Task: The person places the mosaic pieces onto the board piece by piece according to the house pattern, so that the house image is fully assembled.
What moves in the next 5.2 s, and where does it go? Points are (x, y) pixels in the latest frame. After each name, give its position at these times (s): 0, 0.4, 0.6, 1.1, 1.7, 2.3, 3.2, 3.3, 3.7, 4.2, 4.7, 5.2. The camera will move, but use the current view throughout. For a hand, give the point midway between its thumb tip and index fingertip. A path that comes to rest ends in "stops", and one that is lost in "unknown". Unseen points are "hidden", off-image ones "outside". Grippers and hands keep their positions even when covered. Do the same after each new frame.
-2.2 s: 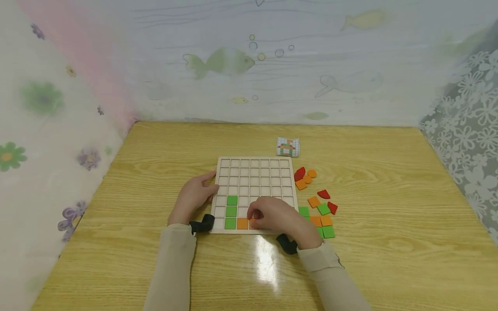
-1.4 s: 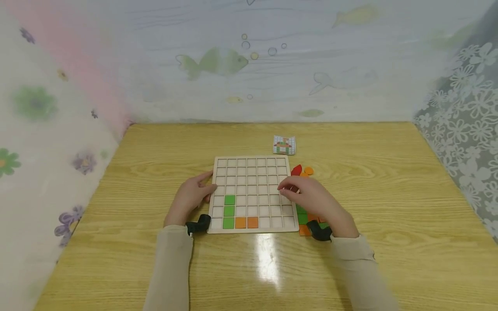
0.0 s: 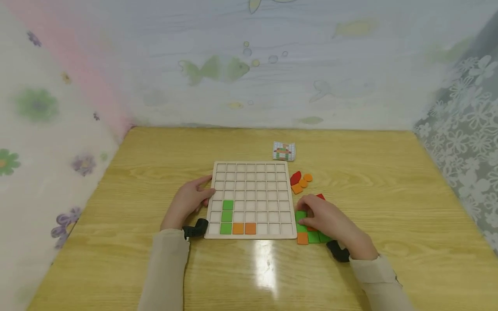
green square tile: (301, 215) (300, 210) (290, 211) (268, 221) (262, 228) stops
right hand: (295, 218) (292, 212) (285, 211) (264, 218) (259, 226) (263, 218) (287, 211) (289, 210) (293, 225) (297, 230) (295, 230) (295, 226)

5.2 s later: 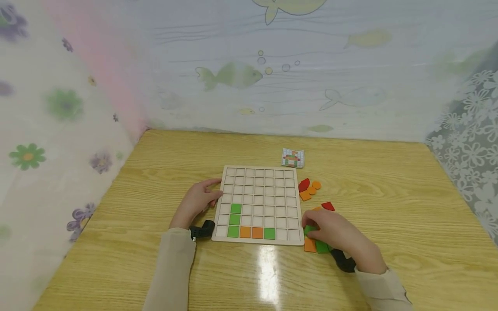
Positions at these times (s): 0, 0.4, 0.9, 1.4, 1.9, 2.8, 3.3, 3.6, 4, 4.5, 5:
green square tile: (309, 230) (302, 220) (291, 215) (279, 215) (273, 217) (269, 222) stops
right hand: (303, 232) (295, 221) (284, 216) (274, 216) (267, 216) (267, 220) (281, 215) (299, 213) (315, 217) (325, 219) (324, 219)

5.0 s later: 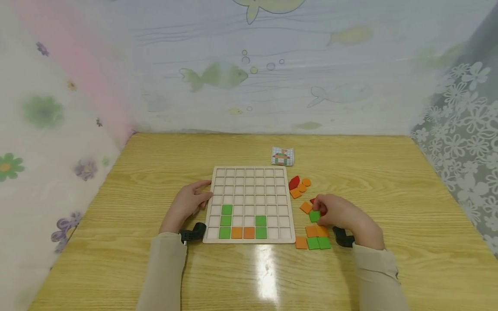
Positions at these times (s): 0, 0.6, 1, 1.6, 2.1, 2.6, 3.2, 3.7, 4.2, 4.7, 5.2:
green square tile: (315, 216) (310, 208) (293, 204) (270, 206) (262, 208) stops
right hand: (314, 216) (306, 209) (291, 205) (266, 205) (260, 205) (258, 206) (257, 207) (257, 207) (264, 199) (279, 193) (294, 195)

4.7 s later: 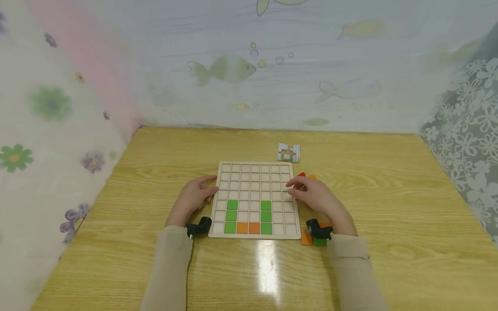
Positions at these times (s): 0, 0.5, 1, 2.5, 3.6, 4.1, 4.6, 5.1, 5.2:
orange square tile: (313, 204) (313, 204) (311, 204) (309, 200) (260, 189) (244, 188) (237, 184) stops
right hand: (285, 190) (300, 192) (306, 199) (308, 203) (258, 188) (241, 186) (235, 182) stops

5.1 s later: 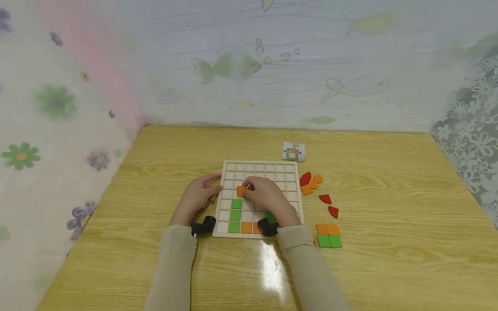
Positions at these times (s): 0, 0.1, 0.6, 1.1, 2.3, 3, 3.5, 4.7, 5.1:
right hand: (239, 190) (238, 190) (236, 191) (237, 192) (236, 189) (260, 191) (276, 188) (305, 191) (305, 192)

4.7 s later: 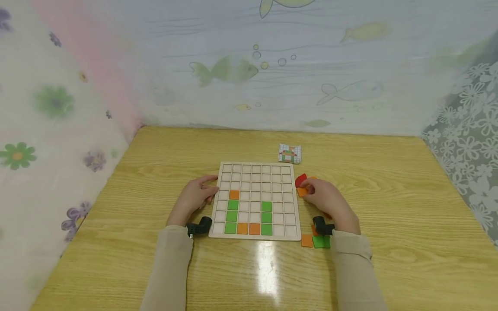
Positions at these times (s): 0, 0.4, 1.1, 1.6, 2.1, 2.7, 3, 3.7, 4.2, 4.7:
orange square tile: (302, 192) (302, 192) (297, 189) (281, 194) (276, 191) (263, 191) (254, 192) (245, 195) stops
right hand: (300, 193) (300, 194) (292, 190) (277, 192) (272, 189) (260, 188) (251, 188) (243, 193) (243, 194) (244, 187)

